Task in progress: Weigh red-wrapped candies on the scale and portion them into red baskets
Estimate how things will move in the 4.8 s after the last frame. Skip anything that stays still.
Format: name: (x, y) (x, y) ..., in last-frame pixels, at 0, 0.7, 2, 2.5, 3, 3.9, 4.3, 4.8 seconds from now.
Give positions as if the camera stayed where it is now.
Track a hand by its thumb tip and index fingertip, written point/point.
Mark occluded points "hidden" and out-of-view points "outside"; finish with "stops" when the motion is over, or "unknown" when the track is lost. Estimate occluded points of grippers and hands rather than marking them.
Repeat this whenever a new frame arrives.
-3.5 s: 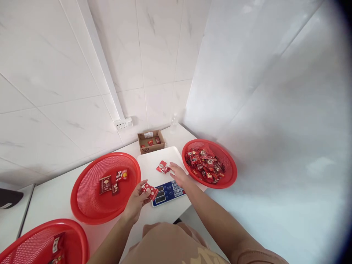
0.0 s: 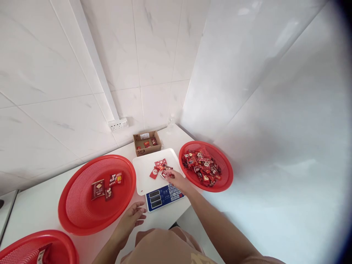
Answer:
red plastic basket: (97, 194) (97, 194) (97, 194) (85, 185) (80, 186) (70, 188) (83, 188) (95, 189)
small red-orange candy: hidden (153, 213) (158, 171) stops
left hand: (145, 205)/(145, 204) (158, 218)/(153, 217) (138, 215)/(137, 213) (103, 208)/(107, 202) unknown
right hand: (166, 179)/(164, 172) (155, 224)/(149, 217) (162, 177)/(162, 167) (200, 187)/(200, 178) (200, 187)/(198, 180) stops

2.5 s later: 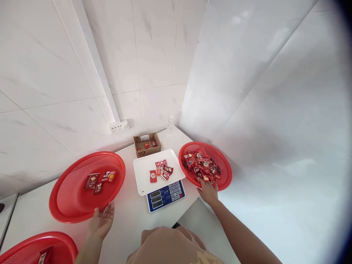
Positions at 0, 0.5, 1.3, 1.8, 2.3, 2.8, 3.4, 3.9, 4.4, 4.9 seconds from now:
red plastic basket: (87, 186) (82, 187) (72, 189) (85, 189) (97, 190) (101, 201) (100, 207) (100, 201) stops
right hand: (200, 187)/(199, 178) (200, 187)/(198, 180) (201, 187)/(198, 180) (200, 187)/(199, 180) (200, 187)/(199, 181) (200, 187)/(198, 182) (200, 188)/(198, 178) (163, 183)/(161, 172) (151, 184)/(149, 176) (158, 174)/(157, 165)

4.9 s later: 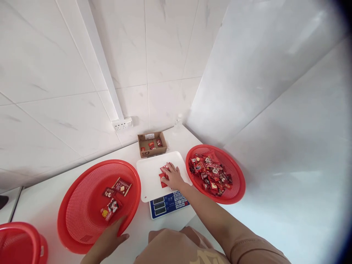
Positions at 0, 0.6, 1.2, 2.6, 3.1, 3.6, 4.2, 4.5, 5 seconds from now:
red plastic basket: (100, 205) (99, 207) (96, 207) outside stops
red plastic basket: (19, 245) (19, 245) (19, 245) (11, 232) (65, 212) (100, 198) (102, 205) stops
red and white candy packet: hidden (171, 182) (171, 180) (171, 180) (171, 180) (171, 180) (168, 183) (168, 182) (133, 190)
left hand: (127, 233)/(126, 217) (124, 235)/(123, 218) (111, 245)/(119, 224) (75, 206)/(54, 215) unknown
right hand: (162, 179)/(161, 168) (172, 184)/(170, 173) (204, 193)/(206, 183) (210, 198)/(209, 192) (211, 199)/(209, 192) (203, 195)/(200, 183) (170, 183)/(168, 182) (169, 187)/(167, 181) (149, 182)/(149, 171)

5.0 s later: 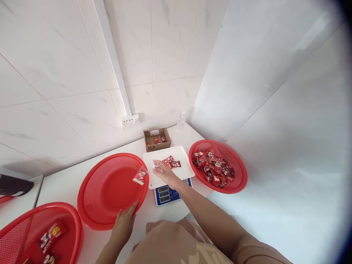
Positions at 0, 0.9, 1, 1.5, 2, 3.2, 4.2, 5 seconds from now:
red plastic basket: (113, 191) (114, 190) (113, 190) (110, 187) (110, 184) stops
red polka-dot candy packet: (168, 160) (169, 160) (171, 159) (113, 169) stops
red candy packet with round logo: (168, 169) (171, 165) (171, 165) (125, 182) stops
red and white candy packet: (140, 176) (108, 196) stops
red candy packet with white lettering: hidden hidden hidden hidden hidden (219, 171) (180, 161) (180, 159)
left hand: (132, 214)/(137, 202) (132, 214)/(136, 203) (132, 214)/(137, 203) (128, 209)/(131, 199) (134, 199)/(131, 189) (144, 196)/(144, 189) (141, 206)/(143, 198) (140, 206)/(142, 198)
right hand: (155, 169)/(154, 161) (172, 162)/(169, 161) (169, 157)/(168, 158) (161, 158)/(161, 152) (205, 177)/(213, 173) (212, 168)/(215, 167) (172, 161)/(175, 157) (173, 162)/(176, 155)

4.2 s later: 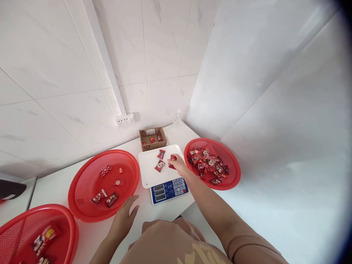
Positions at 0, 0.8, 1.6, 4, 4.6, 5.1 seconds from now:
dark red candy packet: hidden hidden hidden hidden (178, 165) (164, 169)
right hand: (167, 159)/(170, 156) (168, 161)/(171, 153) (158, 165)/(158, 157) (194, 170)/(194, 172) (173, 159)/(173, 159) (174, 155)/(174, 153)

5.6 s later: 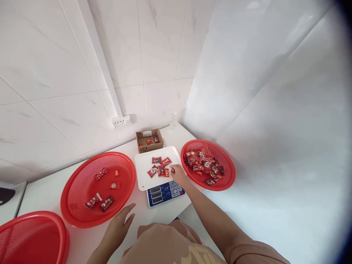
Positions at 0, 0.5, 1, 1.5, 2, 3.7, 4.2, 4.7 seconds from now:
red plastic basket: (31, 241) (31, 241) (31, 241) (31, 241) (31, 241) (38, 196) (65, 184) (85, 175)
left hand: (132, 213)/(135, 205) (131, 215)/(134, 206) (103, 257)/(123, 220) unknown
right hand: (173, 172)/(169, 166) (165, 177)/(163, 172) (206, 187)/(208, 179) (208, 187)/(208, 182) stops

